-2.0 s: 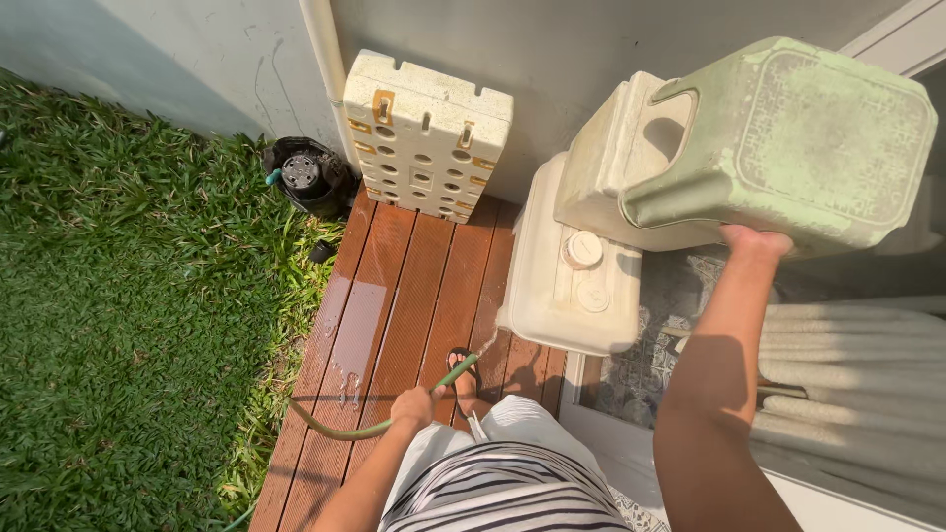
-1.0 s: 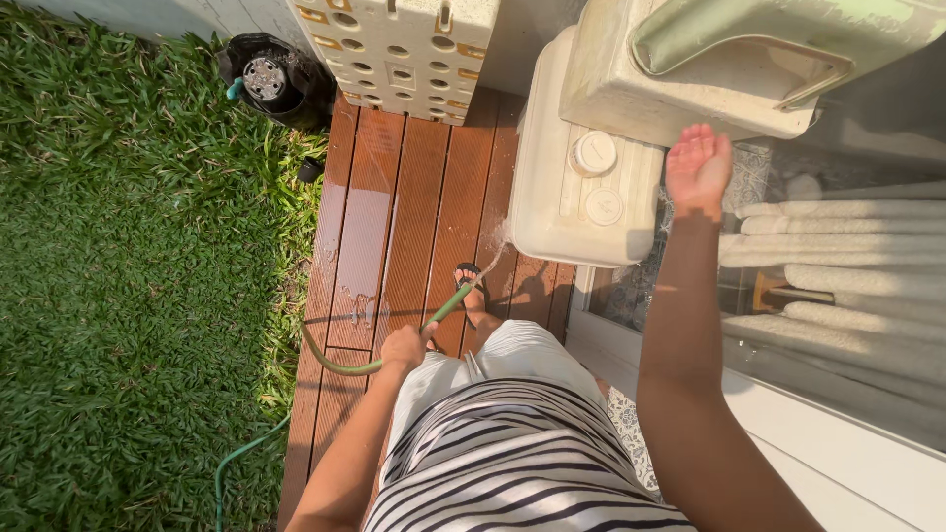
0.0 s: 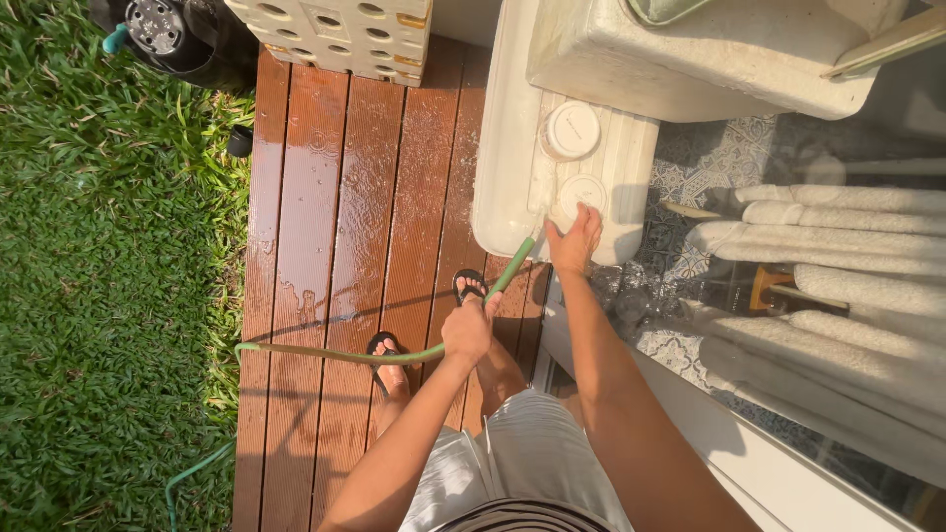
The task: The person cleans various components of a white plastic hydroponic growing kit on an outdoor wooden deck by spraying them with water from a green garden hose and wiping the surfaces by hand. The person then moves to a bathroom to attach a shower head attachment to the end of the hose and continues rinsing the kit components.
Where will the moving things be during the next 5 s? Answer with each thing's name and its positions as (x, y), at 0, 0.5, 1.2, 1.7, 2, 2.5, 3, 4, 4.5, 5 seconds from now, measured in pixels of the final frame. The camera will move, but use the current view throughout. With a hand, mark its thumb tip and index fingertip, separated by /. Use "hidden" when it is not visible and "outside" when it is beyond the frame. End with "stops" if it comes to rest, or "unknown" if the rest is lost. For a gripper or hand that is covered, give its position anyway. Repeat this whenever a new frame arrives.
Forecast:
green garden hose: (387, 359) (416, 347) (431, 339) (439, 326) (431, 361) (402, 419) (394, 426) (424, 445) (403, 432) (376, 395)
small round white lid: (582, 198) (565, 200) (537, 185) stops
left hand: (497, 295)/(477, 311) (509, 280)/(495, 295) (540, 287)/(522, 310) (545, 271)/(530, 289) (540, 311)/(522, 332) (492, 355)/(482, 374) (497, 379)/(484, 393) (506, 380)/(480, 363) (391, 244)/(399, 245) (407, 335)/(430, 351)
right hand: (547, 223)/(581, 201) (546, 217)/(575, 179) (558, 214)/(580, 189) (580, 182)/(609, 155) (587, 217)/(603, 192) (514, 302)/(503, 305) (519, 306)/(504, 313) (465, 320)/(463, 326) (397, 295)/(412, 307) (385, 255)/(392, 258)

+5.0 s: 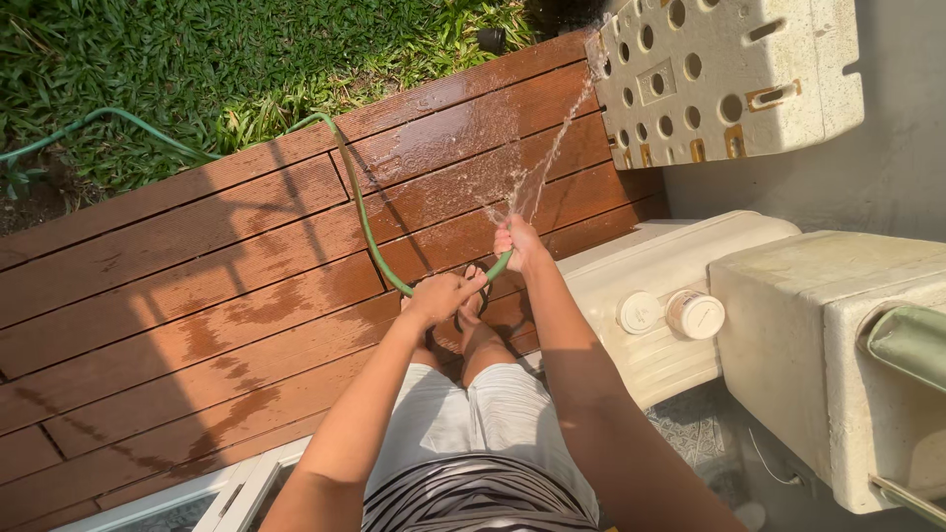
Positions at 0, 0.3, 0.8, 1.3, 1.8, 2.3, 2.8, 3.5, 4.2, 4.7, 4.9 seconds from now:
green garden hose: (392, 276) (365, 301) (360, 303) (350, 306) (330, 327) (355, 327) (346, 328) (324, 337) (344, 292) (362, 240) (348, 239)
left hand: (479, 278)/(463, 302) (476, 290)/(459, 310) (471, 295)/(452, 316) (459, 313)/(437, 330) (438, 372)/(407, 384) (461, 395)/(428, 398) (457, 400)/(425, 401) (438, 379)/(413, 390) (465, 277)/(448, 298) (478, 216)/(450, 235) (474, 216)/(452, 246)
right hand: (505, 218)/(507, 226) (491, 221)/(492, 229) (499, 219)/(493, 228) (500, 242)/(490, 249) (472, 316)/(467, 320) (498, 354)/(495, 356) (489, 358)/(483, 353) (462, 317)/(454, 322) (485, 223)/(480, 227) (476, 176)/(470, 181) (477, 176)/(466, 178)

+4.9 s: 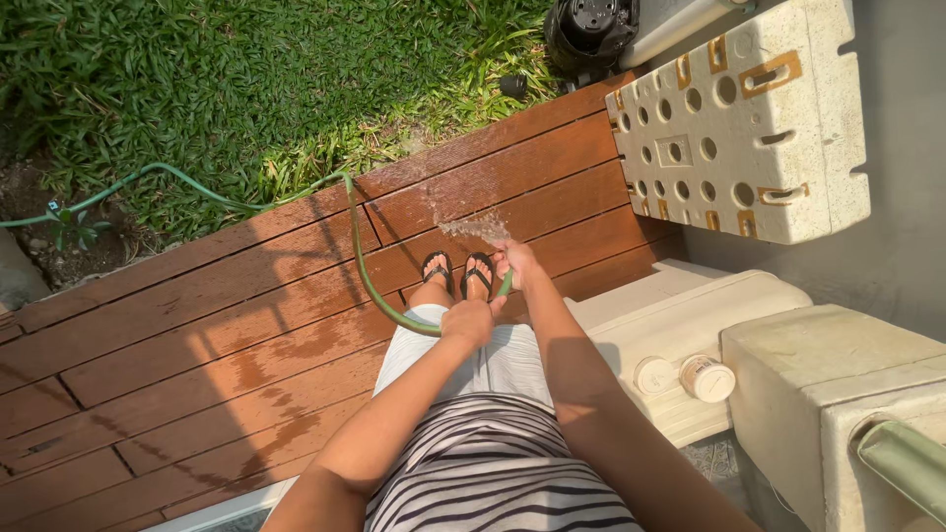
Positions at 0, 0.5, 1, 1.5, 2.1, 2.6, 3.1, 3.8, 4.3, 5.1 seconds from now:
green garden hose: (387, 310) (349, 219) (373, 190) (400, 167) (440, 61) (547, 31) (600, 54) (555, 56) (605, 131) (615, 112)
white foam panel with holes: (732, 133) (732, 133) (732, 133) (732, 133) (732, 133) (732, 133) (748, 151) (671, 174) (660, 173) (672, 171)
left hand: (501, 300)/(480, 321) (465, 231)/(437, 251) (494, 207)/(490, 214) (529, 165)/(496, 195) (559, 87)/(555, 96) (697, 48)/(645, 88) (711, 82)/(655, 113) (646, 113)/(620, 126) (722, 199)/(688, 191) (711, 173)/(660, 177)
right hand: (502, 242)/(491, 244) (524, 197)/(510, 206) (538, 162)/(537, 178) (549, 138)/(549, 151) (668, 90)/(636, 106) (746, 91)/(740, 99) (751, 153)/(829, 155) (617, 191)/(696, 201) (650, 199)/(690, 197) (652, 202)/(701, 196)

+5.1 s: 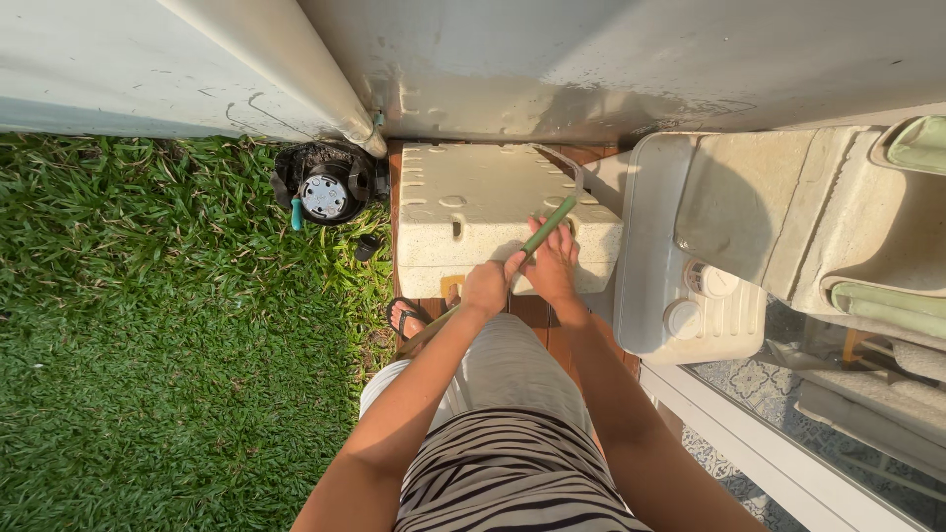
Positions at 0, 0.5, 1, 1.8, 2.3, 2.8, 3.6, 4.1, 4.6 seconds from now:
green garden hose: (433, 327) (456, 313) (465, 321) (463, 324) stops
left hand: (519, 255)/(503, 283) (554, 248)/(535, 279) (558, 258)/(540, 291) (549, 262)/(534, 294) (546, 262)/(531, 294) (545, 257)/(532, 290) stops
right hand: (522, 265)/(535, 223) (657, 180)/(617, 188) (609, 186)/(601, 200) (588, 197)/(585, 208) (581, 195)/(578, 205) (592, 196)/(588, 207) (578, 209)/(577, 215) (563, 203)/(565, 212) (591, 187)/(582, 201)

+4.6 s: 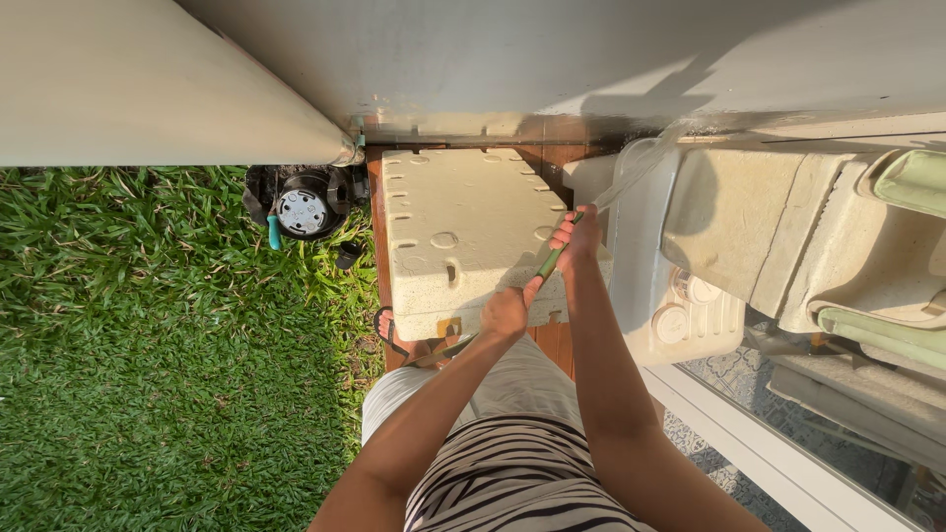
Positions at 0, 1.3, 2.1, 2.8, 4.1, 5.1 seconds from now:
green garden hose: (455, 349) (448, 298) (452, 302) (454, 295) (455, 286) (382, 435)
white foam panel with holes: (473, 241) (473, 241) (473, 241) (473, 241) (473, 241) (486, 177)
left hand: (537, 279)/(524, 309) (447, 316)/(451, 343) (443, 322)/(442, 348) (442, 316)/(442, 345) (443, 314)/(439, 340) (409, 339)/(420, 354)
right hand: (583, 205)/(575, 219) (442, 231)/(444, 244) (456, 228)/(455, 241) (455, 227)/(455, 238) (475, 221)/(456, 243) (481, 196)/(472, 144)

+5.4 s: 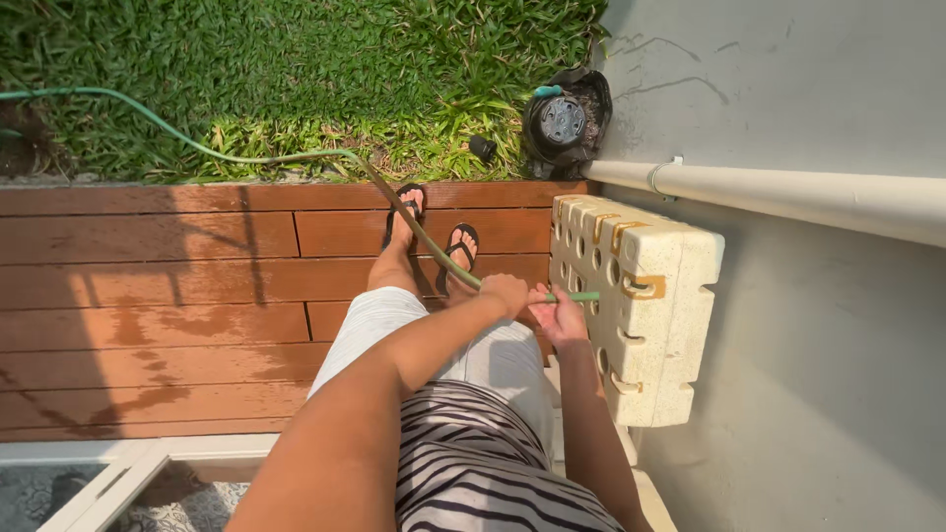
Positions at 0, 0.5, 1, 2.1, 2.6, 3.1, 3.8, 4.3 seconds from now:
green garden hose: (429, 244) (119, 59) stops
left hand: (543, 298)/(515, 301) (432, 312)/(429, 310) (236, 387)/(249, 391) outside outside outside outside outside
right hand: (555, 285)/(538, 284) (571, 323)/(563, 320) (309, 279)/(324, 295) outside outside outside outside outside

